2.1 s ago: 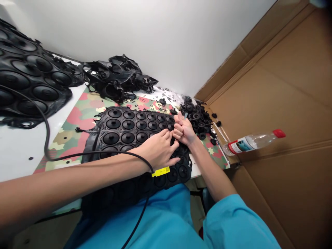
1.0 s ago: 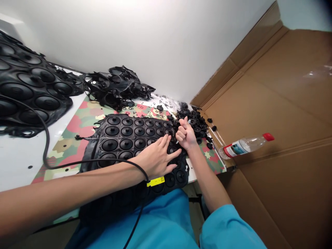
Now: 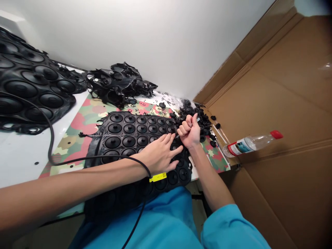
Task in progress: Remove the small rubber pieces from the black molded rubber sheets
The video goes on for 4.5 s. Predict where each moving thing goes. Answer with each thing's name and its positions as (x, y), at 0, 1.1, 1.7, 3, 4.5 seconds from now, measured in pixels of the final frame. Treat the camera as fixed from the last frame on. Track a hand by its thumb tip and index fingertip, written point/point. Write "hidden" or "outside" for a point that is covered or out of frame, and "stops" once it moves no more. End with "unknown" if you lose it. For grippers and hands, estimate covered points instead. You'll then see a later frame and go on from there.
right hand: (196, 111)/(191, 126) (194, 111)/(189, 126) (197, 110)/(190, 126) (196, 109)/(189, 126) (183, 120)/(182, 129)

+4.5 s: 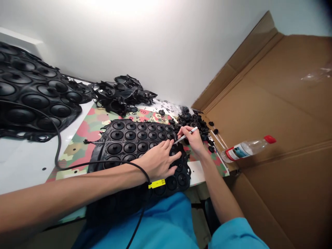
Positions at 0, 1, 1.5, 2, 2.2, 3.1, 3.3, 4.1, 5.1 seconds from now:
slim silver pen-like tool: (187, 136) (189, 140) (190, 140) (192, 157) (187, 167) (197, 138) (187, 130) stops
left hand: (176, 167)/(179, 152) (176, 167)/(179, 153) (177, 167)/(180, 153) (178, 168)/(178, 153) (178, 169)/(174, 156) (179, 167)/(188, 149) (179, 166)/(182, 147) (179, 160)/(178, 146) (179, 161)/(178, 144)
right hand: (181, 127)/(180, 135) (186, 132)/(183, 135) (187, 135)/(182, 138) (184, 149)/(178, 155) (178, 156)/(173, 161) (193, 129)/(188, 139) (184, 120)/(180, 133) (186, 119)/(181, 130) (184, 118)/(178, 132)

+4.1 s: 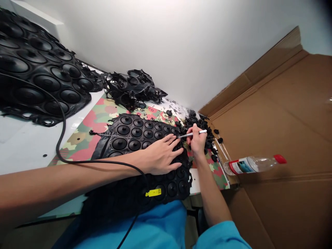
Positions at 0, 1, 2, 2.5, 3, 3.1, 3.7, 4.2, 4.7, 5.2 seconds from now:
right hand: (195, 123)/(187, 134) (193, 123)/(184, 136) (197, 122)/(188, 135) (197, 122)/(186, 135) (196, 122)/(184, 135) (196, 123)/(184, 135) (193, 122)/(182, 136) (195, 123)/(184, 136) (194, 124)/(187, 139) (189, 125)/(183, 141)

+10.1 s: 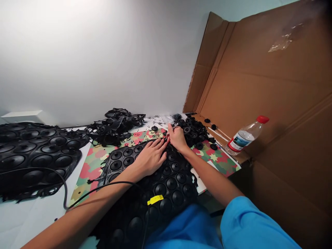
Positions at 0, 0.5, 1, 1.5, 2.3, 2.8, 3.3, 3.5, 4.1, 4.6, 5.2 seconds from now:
slim silver pen-like tool: (173, 129) (174, 130) (172, 130) (172, 130) (172, 130) (169, 130) (170, 131) (170, 131) (172, 130) (167, 129) (165, 130)
left hand: (166, 153)/(168, 143) (167, 152)/(168, 142) (166, 153)/(168, 142) (167, 152)/(169, 142) (168, 154)/(167, 143) (170, 156)/(167, 143) (170, 157)/(168, 145) (170, 157)/(168, 146) (170, 158)/(167, 146) (166, 159)/(166, 148) (167, 159)/(168, 146)
right hand: (167, 124)/(167, 138) (170, 121)/(167, 136) (167, 123)/(166, 138) (168, 123)/(167, 137) (165, 124)/(169, 139) (161, 128)/(168, 141) (161, 129)/(167, 141) (160, 131)/(167, 143) (166, 125)/(168, 139) (159, 123)/(162, 137) (156, 124)/(160, 138)

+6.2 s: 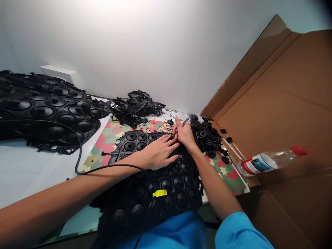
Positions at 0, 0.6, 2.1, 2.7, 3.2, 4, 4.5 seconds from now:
slim silver pen-like tool: (182, 125) (180, 126) (185, 130) stops
left hand: (179, 156)/(179, 146) (178, 158)/(179, 145) (176, 163)/(178, 149) stops
right hand: (175, 116)/(174, 133) (171, 120)/(173, 138) (176, 123)/(176, 142) (177, 123)/(175, 141) (177, 124)/(176, 141) (176, 125)/(176, 142) (174, 127)/(175, 142)

